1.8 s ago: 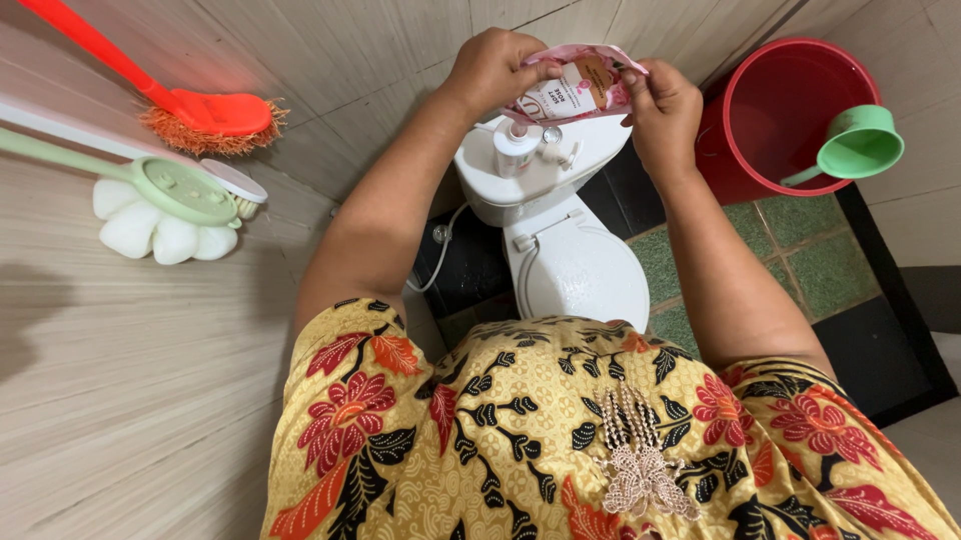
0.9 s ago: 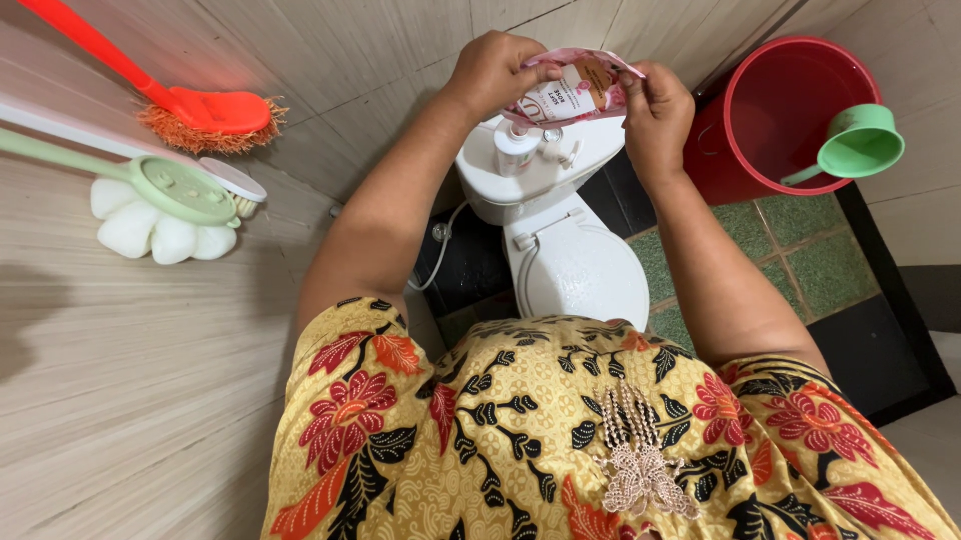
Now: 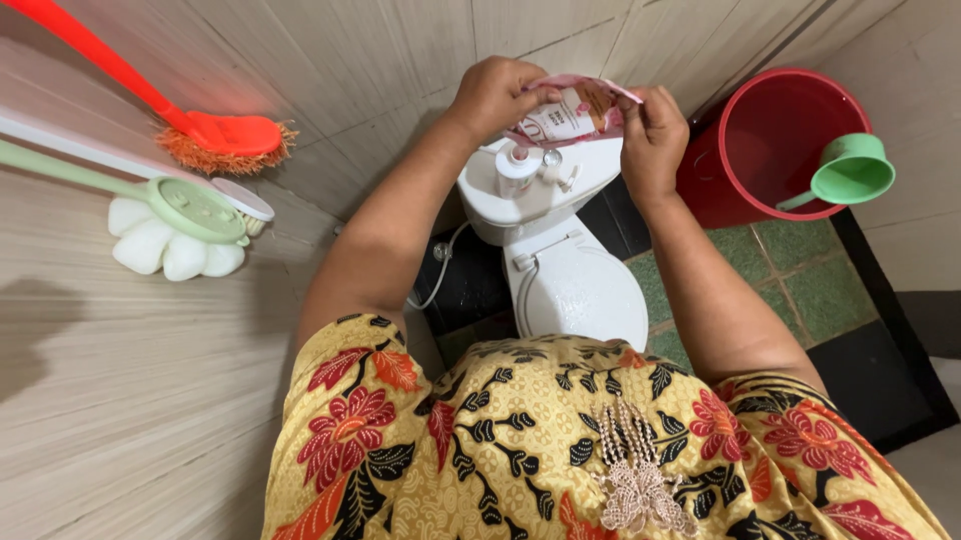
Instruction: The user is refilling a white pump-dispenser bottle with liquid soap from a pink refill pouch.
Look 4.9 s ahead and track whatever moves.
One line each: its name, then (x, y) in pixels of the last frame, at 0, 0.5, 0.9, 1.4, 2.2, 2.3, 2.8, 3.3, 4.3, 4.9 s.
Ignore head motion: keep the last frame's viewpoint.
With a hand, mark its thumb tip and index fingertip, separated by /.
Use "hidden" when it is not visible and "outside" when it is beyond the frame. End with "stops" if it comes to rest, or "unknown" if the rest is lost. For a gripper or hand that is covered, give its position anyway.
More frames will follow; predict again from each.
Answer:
pink soap refill pouch: (574, 111) (573, 114) (572, 108) (574, 104) (569, 107) (569, 109) (570, 114) (577, 134) (599, 157) (596, 157)
left hand: (561, 99)/(553, 88) (560, 102)/(553, 94) (568, 97)/(553, 91) (566, 94)/(550, 91) (564, 96)/(553, 93) (564, 98)/(551, 96) (562, 106)/(551, 100) (568, 126)/(559, 120) (593, 150)/(578, 144) (581, 150)/(579, 140)
right hand: (622, 94)/(624, 101) (620, 98)/(624, 103) (625, 91)/(625, 97) (626, 86)/(626, 93) (623, 88)/(625, 95) (623, 90)/(625, 97) (619, 95)/(622, 104) (626, 115)/(628, 125) (650, 142)/(646, 151) (650, 151)/(645, 155)

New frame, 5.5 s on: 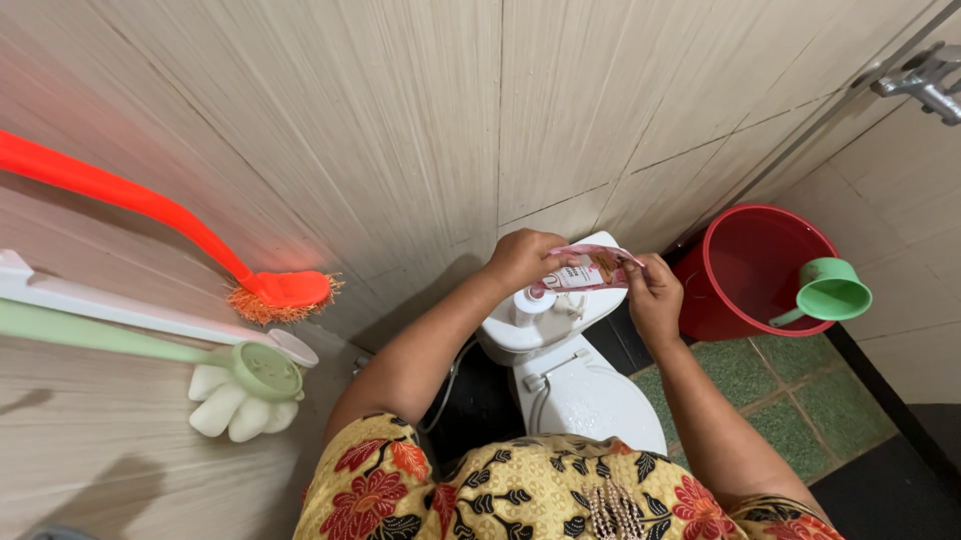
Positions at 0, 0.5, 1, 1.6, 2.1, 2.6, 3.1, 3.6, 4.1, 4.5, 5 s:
left hand: (575, 264)/(567, 257) (584, 272)/(586, 251) (583, 266)/(588, 254) (608, 262)/(612, 254) (602, 260)/(603, 254) (591, 250)/(592, 248) (595, 252)/(595, 246) (587, 247)/(596, 242) (587, 249)/(593, 244) (584, 247)/(589, 242) (590, 252)/(584, 241)
right hand: (626, 262)/(624, 264) (624, 264)/(621, 267) (626, 265)/(621, 264) (618, 266)/(615, 257) (613, 263)/(615, 252) (611, 259)/(612, 253) (605, 256)/(608, 252) (605, 262)/(606, 261) (613, 269)/(614, 266) (611, 268)/(618, 267) (611, 261)/(625, 263)

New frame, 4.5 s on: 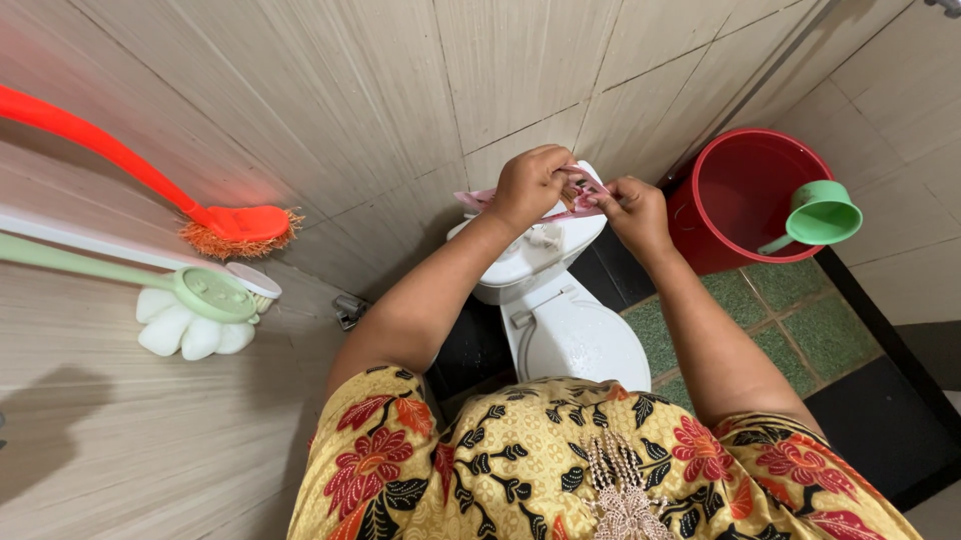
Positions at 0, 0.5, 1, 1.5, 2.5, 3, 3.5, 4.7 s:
pink soap refill pouch: (565, 197) (557, 195) (553, 194) (553, 193) (542, 193) (539, 193) (538, 191) (559, 193)
left hand: (563, 174)/(567, 168) (569, 180)/(562, 168) (550, 172)/(553, 169) (547, 184)/(542, 178) (506, 198)/(497, 194) (493, 200)/(487, 196) (485, 200)/(485, 195) (568, 164)/(567, 162)
right hand: (593, 197)/(600, 196) (592, 190)/(607, 191) (578, 178)/(577, 163) (578, 171)/(580, 168) (582, 166)/(585, 166) (581, 164)/(585, 166) (582, 162)/(586, 162) (579, 176)/(588, 172)

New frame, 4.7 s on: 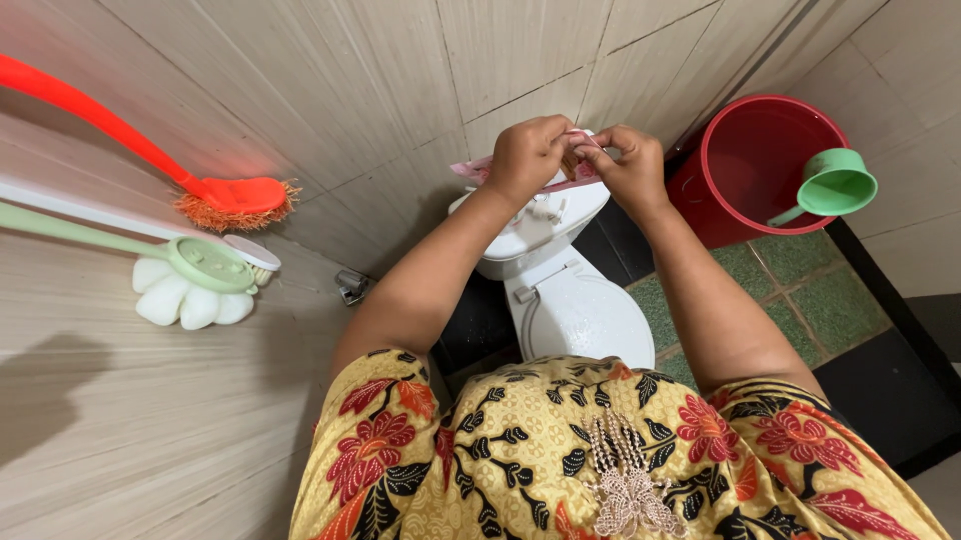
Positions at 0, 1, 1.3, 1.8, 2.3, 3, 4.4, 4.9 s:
pink soap refill pouch: (562, 166) (561, 160) (561, 160) (561, 159) (558, 158) (551, 162) (554, 153) (548, 149)
left hand: (571, 135)/(569, 133) (560, 128)/(567, 130) (560, 128)/(566, 126) (563, 129)/(567, 126) (570, 124)/(564, 125) (556, 146)/(553, 141) (554, 133)/(551, 132) (526, 174)/(514, 151)
right hand: (582, 148)/(592, 143) (588, 155)/(597, 152) (590, 156)/(601, 153) (593, 156)/(598, 155) (590, 155)/(595, 152) (589, 152)/(587, 153) (569, 157)/(566, 139) (568, 156)/(563, 138)

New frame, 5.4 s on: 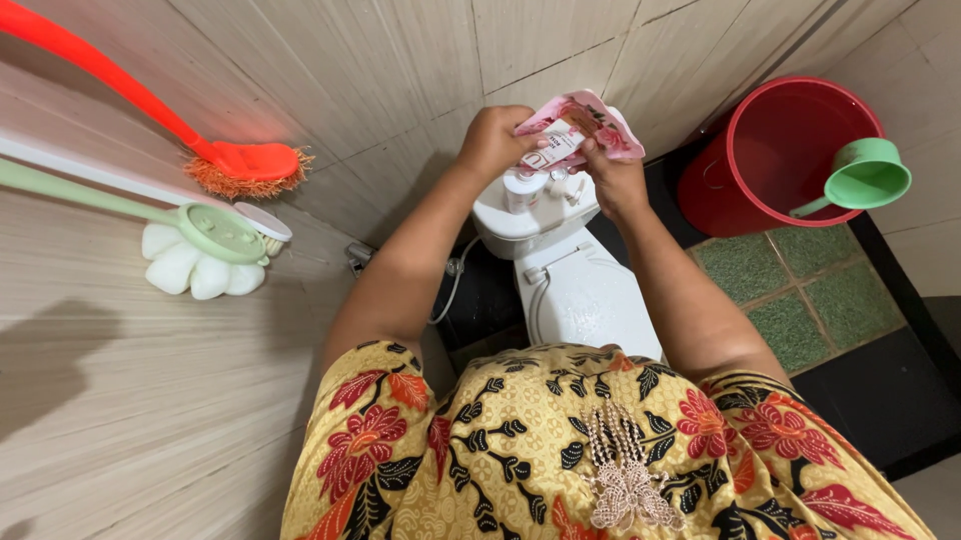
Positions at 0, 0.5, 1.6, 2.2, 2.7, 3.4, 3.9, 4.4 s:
left hand: (547, 142)/(535, 130) (524, 150)/(516, 140) (519, 164)/(506, 135) (514, 156)/(508, 149) (516, 160)/(496, 126) (524, 168)/(518, 159) (525, 163)/(515, 162) (530, 161)/(522, 159)
right hand: (585, 139)/(582, 119) (571, 146)/(569, 127) (562, 146)/(564, 135) (548, 160)/(558, 143) (551, 164)/(560, 148) (543, 164)/(552, 151) (540, 162)/(554, 143) (537, 169)/(548, 142)

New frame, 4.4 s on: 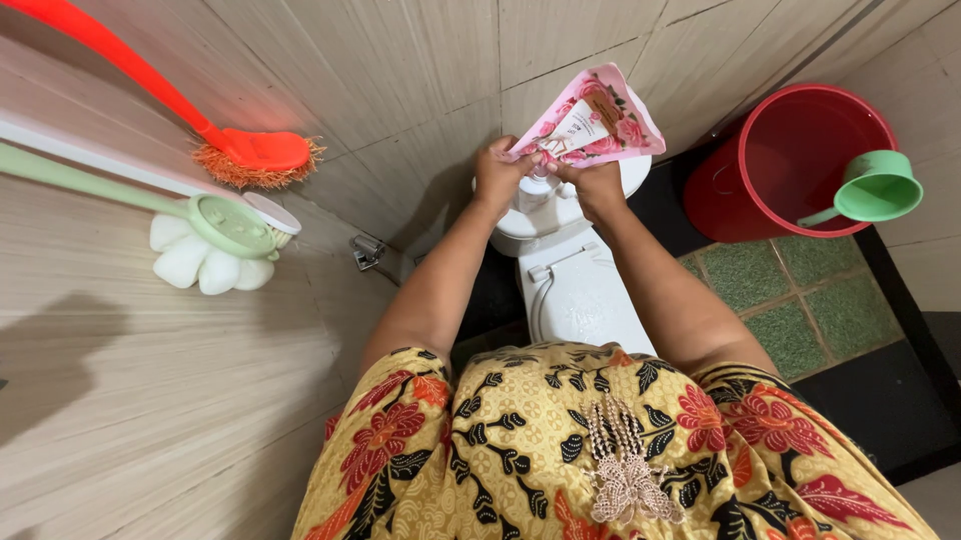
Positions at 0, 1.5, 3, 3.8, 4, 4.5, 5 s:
pink soap refill pouch: (590, 121) (574, 126) (583, 127) (590, 128) (536, 114) (547, 107) (543, 107)
left hand: (542, 156)/(534, 153) (519, 147)/(503, 114) (601, 85)/(597, 83) (615, 96)/(618, 62) (626, 110)/(618, 107) (616, 110)/(609, 104) (607, 107)/(604, 102)
right hand: (549, 164)/(561, 137) (609, 123)/(606, 115) (618, 116)/(630, 119) (623, 118)/(629, 117) (619, 118)/(625, 116) (608, 115)/(612, 116) (589, 121)/(590, 120)

